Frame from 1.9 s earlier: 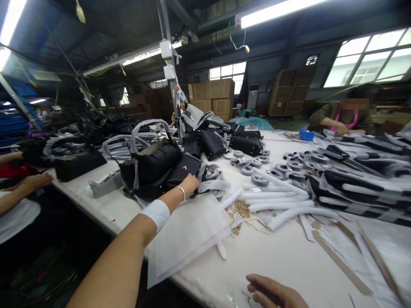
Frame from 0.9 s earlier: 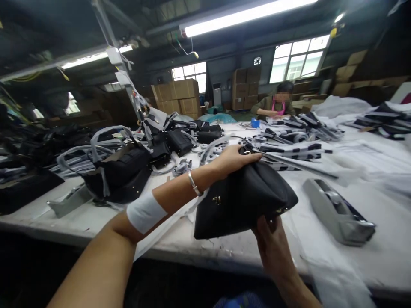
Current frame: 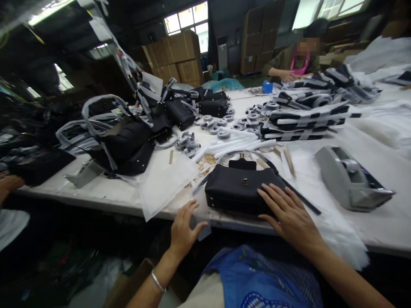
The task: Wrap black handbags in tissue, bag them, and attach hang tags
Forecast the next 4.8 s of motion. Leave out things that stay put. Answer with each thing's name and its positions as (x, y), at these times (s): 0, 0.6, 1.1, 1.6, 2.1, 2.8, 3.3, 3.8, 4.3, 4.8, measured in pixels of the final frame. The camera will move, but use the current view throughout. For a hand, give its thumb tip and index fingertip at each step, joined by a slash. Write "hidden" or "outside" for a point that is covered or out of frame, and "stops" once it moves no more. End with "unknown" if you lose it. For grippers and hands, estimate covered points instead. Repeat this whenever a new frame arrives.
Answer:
black handbag with gold clasp: (244, 188) (244, 188) (244, 188) (244, 188) (244, 188) (244, 188) (241, 188) (229, 191) (232, 193) (228, 188)
translucent plastic strip: (202, 224) (220, 210) (301, 191) (320, 184) (316, 196) (328, 197) hidden hidden hidden hidden
left hand: (204, 217)/(200, 203) (221, 199)/(214, 174) (287, 135)/(278, 129) (307, 127)/(302, 125) (306, 142)/(302, 137) (308, 143)/(302, 139) (228, 208)/(234, 183) (219, 207)/(230, 189) (221, 211)/(233, 200) (223, 209)/(233, 198)
right hand: (264, 211)/(259, 190) (226, 243)/(222, 200) (315, 235)/(301, 235) (360, 237)/(369, 222) (359, 243)/(370, 230) (371, 249)/(361, 235) (275, 209)/(264, 182) (250, 208)/(235, 185) (251, 209)/(237, 195) (229, 190)/(230, 192)

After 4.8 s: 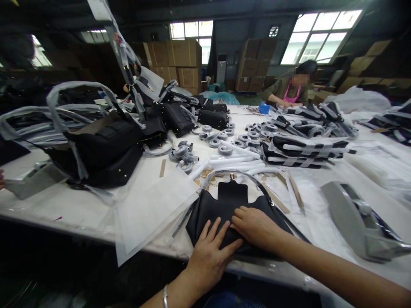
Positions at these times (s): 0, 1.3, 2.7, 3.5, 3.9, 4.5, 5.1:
black handbag with gold clasp: (231, 217) (242, 225) (242, 225) (234, 221) (234, 220) (238, 221) (238, 221)
white tissue sheet: (153, 210) (153, 210) (155, 186) (236, 220) (240, 219) (245, 220) (241, 218)
left hand: (229, 253)/(244, 240) (230, 252)/(243, 240) (229, 255)/(241, 239) (227, 254)/(238, 241) (221, 255)/(237, 242) (236, 233)/(243, 221) (235, 237)/(240, 226)
right hand: (236, 225)/(238, 228) (224, 167)/(220, 165) (203, 164)/(190, 151) (266, 245)/(237, 229) (265, 246)/(239, 230) (266, 252)/(243, 229) (249, 255)/(240, 226)

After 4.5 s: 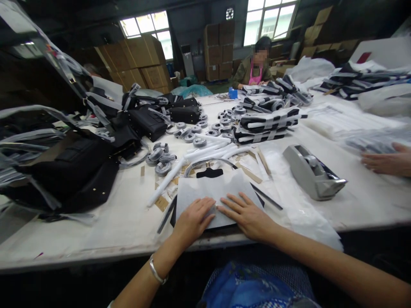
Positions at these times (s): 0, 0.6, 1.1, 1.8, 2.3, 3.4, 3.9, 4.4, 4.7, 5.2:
black handbag with gold clasp: (215, 203) (215, 203) (215, 203) (215, 203) (215, 203) (210, 184) (213, 194) (213, 195) (214, 200) (217, 201)
white tissue sheet: (216, 199) (214, 199) (215, 199) (216, 200) (218, 204) (215, 199) (218, 208) (218, 208) (218, 210) (223, 206)
left hand: (212, 213)/(216, 201) (211, 216)/(215, 206) (211, 217)/(215, 207) (211, 217)/(215, 208) (209, 218)/(214, 205) (201, 184)/(200, 183) (204, 186)/(204, 186) (217, 212)/(213, 191) (216, 218)/(217, 198) (217, 220)/(217, 200)
right hand: (240, 220)/(218, 208) (225, 227)/(215, 206) (226, 227)/(215, 209) (227, 241)/(217, 207) (237, 213)/(223, 203) (225, 177)/(223, 179) (226, 183)/(219, 184) (227, 210)/(218, 189) (226, 209)/(218, 191) (205, 167)/(205, 167)

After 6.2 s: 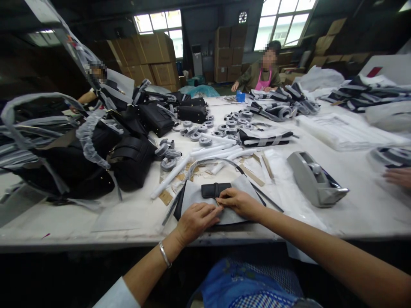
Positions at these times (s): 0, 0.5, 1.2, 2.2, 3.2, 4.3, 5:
white tissue sheet: (220, 206) (220, 206) (220, 206) (220, 206) (220, 206) (223, 196) (219, 203)
white foam tube: hidden hidden hidden (243, 153) (246, 144) (220, 230) (231, 224)
right hand: (223, 203)/(215, 203) (221, 204)/(215, 205) (222, 205)/(218, 199) (240, 161)/(236, 160) (261, 144)/(261, 141) (246, 230)/(238, 223) (247, 219)/(237, 212)

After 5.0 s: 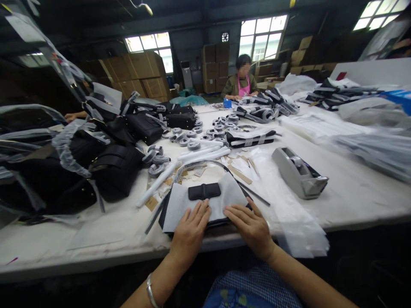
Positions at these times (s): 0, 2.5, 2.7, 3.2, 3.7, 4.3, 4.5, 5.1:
white tissue sheet: (207, 204) (205, 203) (205, 203) (205, 203) (205, 203) (205, 203) (204, 203) (193, 198)
white foam tube: (217, 222) hidden hidden hidden hidden hidden hidden (218, 202)
flat white foam pad: hidden (314, 201) (186, 201) (206, 204) (207, 206) (206, 205) (205, 205) (192, 198)
left hand: (197, 223)/(211, 208) (202, 224)/(217, 211) (204, 224)/(216, 212) (205, 226)/(211, 218) (202, 217)/(210, 203) (199, 221)/(215, 208) (201, 221)/(214, 207) (196, 213)/(200, 195)
right hand: (233, 217)/(222, 209) (302, 237)/(305, 220) (216, 211)/(201, 202) (219, 214)/(204, 206) (219, 215)/(207, 211) (247, 222)/(250, 228) (241, 225)/(242, 225) (254, 212)/(249, 205)

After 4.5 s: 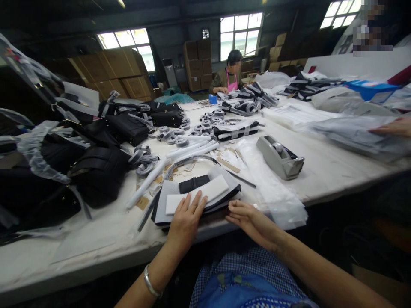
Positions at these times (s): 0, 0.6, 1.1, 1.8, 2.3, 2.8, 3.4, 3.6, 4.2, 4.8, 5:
black handbag with gold clasp: (196, 195) (195, 191) (193, 187) (194, 184) (199, 191) stops
white tissue sheet: (196, 195) (184, 191) (181, 188) (184, 182) (198, 191) stops
flat white foam pad: (197, 197) (183, 191) (180, 189) (182, 185) (200, 192) (203, 194) stops
translucent plastic wrapping band: hidden (270, 184) (268, 183) (225, 203) (221, 210) (216, 165) (203, 160) (211, 185) (217, 187) (222, 188) (224, 190)
left hand: (194, 212)/(206, 198) (189, 205)/(190, 186) (187, 201)/(185, 182) (188, 200)/(184, 181) (199, 205)/(208, 192) (204, 206)/(211, 195) (206, 207)/(214, 196) (204, 208)/(214, 196) (199, 212)/(214, 195) (202, 213)/(213, 191) (203, 211)/(213, 190)
right hand: (231, 209)/(232, 208) (243, 196)/(237, 190) (266, 174)/(262, 175) (211, 197)/(207, 190) (228, 203)/(222, 204) (204, 166)/(207, 163) (201, 163)/(201, 163) (212, 179)/(207, 179) (236, 208)/(226, 207) (238, 209)/(236, 211) (239, 210)/(238, 211)

